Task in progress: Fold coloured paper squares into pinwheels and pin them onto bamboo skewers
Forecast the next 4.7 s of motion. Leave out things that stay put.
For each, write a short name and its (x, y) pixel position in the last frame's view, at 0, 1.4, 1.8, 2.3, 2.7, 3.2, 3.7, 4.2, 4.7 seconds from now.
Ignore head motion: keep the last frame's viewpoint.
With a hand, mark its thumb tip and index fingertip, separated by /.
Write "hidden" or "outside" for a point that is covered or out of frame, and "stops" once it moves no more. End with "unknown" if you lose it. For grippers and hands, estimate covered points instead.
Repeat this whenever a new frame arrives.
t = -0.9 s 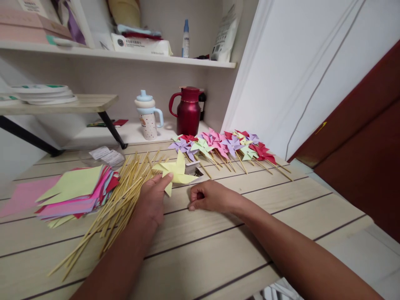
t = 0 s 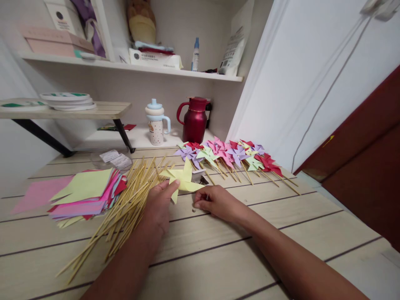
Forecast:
small metal thumbtack: (194, 209) (194, 209) (194, 209) (194, 209) (194, 209) (199, 224) (199, 224) hidden hidden
left hand: (182, 180)/(181, 179) (186, 183)/(185, 183) (187, 183)/(186, 182) (186, 183)/(186, 182) (184, 182)/(183, 183) (188, 185)/(188, 184) (189, 185)/(188, 184) (189, 185)/(188, 184) (186, 182)/(186, 180)
right hand: (197, 206)/(199, 208) (196, 223)/(202, 221) (196, 220)/(199, 218) (203, 207)/(202, 209) (201, 213)/(195, 214) (200, 225)/(198, 223) (200, 225)/(200, 226) (199, 224)/(199, 227) (206, 202)/(208, 203)

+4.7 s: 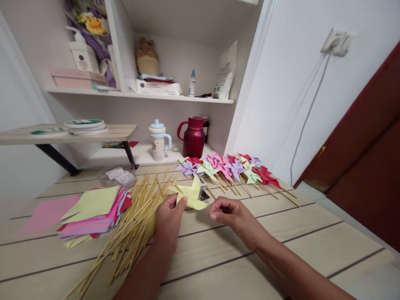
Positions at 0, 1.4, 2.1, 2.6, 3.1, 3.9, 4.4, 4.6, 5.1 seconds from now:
right hand: (209, 216)/(212, 217) (196, 198)/(197, 202) (198, 196)/(199, 199) (198, 196)/(199, 200) (197, 196)/(198, 198) (197, 195)/(206, 170) (197, 196)/(197, 194) stops

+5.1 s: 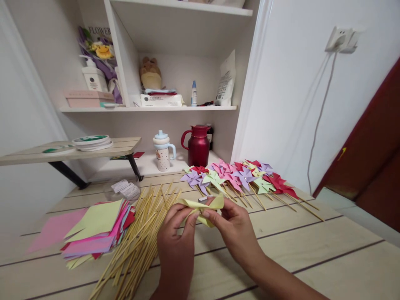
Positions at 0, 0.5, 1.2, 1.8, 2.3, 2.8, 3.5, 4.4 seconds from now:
yellow paper pinwheel: (201, 208) (203, 206) (200, 207) (202, 210) (205, 209) (206, 222) (207, 232) (204, 211)
left hand: (196, 213)/(198, 211) (199, 212)/(201, 213) (194, 214)/(197, 211) (195, 218)/(200, 213) (199, 214)/(200, 212) (193, 224)/(201, 219) (196, 230)/(207, 223) (197, 215)/(198, 213)
right hand: (203, 211)/(203, 210) (205, 209)/(205, 209) (204, 209)/(209, 209) (207, 212)/(209, 213) (207, 209)/(208, 210) (215, 217)/(212, 221) (222, 221)/(213, 225) (208, 214)/(210, 199)

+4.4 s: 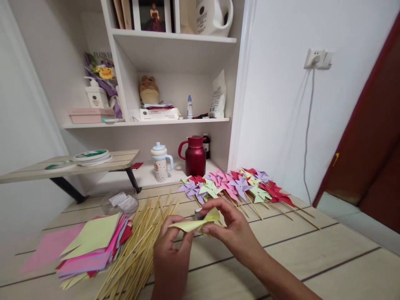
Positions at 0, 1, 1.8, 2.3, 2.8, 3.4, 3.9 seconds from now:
yellow paper pinwheel: (199, 223) (204, 245) (205, 220) (204, 242) (205, 246) (203, 247) (205, 227)
left hand: (192, 227)/(193, 226) (189, 241)/(203, 237) (195, 223)/(193, 217) (186, 243)/(201, 236) (189, 243)/(203, 234) (182, 248)/(200, 236) (194, 228)/(196, 224)
right hand: (203, 226)/(204, 211) (209, 229)/(207, 236) (204, 220)/(210, 214) (212, 229)/(211, 235) (218, 231)/(212, 239) (216, 235)/(206, 238) (204, 224)/(206, 225)

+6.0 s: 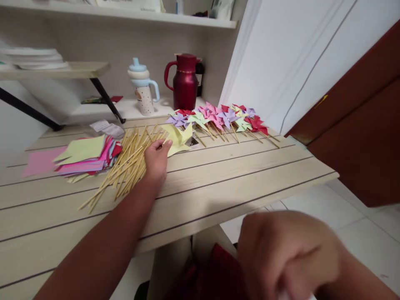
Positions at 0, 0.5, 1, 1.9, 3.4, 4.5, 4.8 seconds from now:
yellow paper pinwheel: (177, 138) (181, 140) (188, 144) (182, 139) (167, 133) stops
small box of thumbtacks: (193, 142) (193, 142) (193, 142) (193, 142) (193, 142) (184, 141) (184, 139)
left hand: (173, 141)/(170, 142) (176, 142)/(174, 141) (181, 145)/(179, 143) (176, 140)/(174, 141) (164, 134)/(166, 143) (162, 134)/(163, 146) (163, 134)/(164, 146)
right hand: (255, 221)/(250, 222) (195, 252)/(194, 250) (180, 273)/(179, 265) (207, 210)/(204, 218) (188, 144)/(186, 146) stops

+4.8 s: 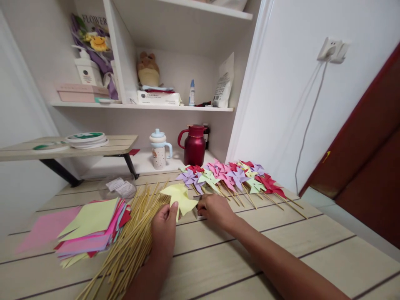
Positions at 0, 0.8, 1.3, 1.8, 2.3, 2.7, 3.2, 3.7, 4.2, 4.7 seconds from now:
yellow paper pinwheel: (179, 198) (177, 197) (181, 197) (179, 196) (200, 206) (208, 212) (208, 217) (208, 219) (206, 218) (203, 214)
small box of thumbtacks: (199, 209) (203, 207) (204, 208) (201, 198) stops
left hand: (178, 203)/(178, 216) (175, 204)/(176, 215) (179, 203)/(181, 210) (176, 203)/(178, 208) (199, 213)/(197, 215) (204, 215)/(203, 211) (201, 211)/(206, 208) (199, 213)/(205, 214) (199, 215)/(200, 218) (195, 213)/(198, 212)
right hand: (202, 212)/(198, 216) (210, 223)/(206, 228) (209, 214)/(208, 218) (213, 200)/(215, 206) (225, 182)/(209, 186) (212, 206)/(207, 194) (210, 209)/(205, 201) (207, 208)/(204, 203) (207, 207)/(203, 208) (206, 207)/(211, 215)

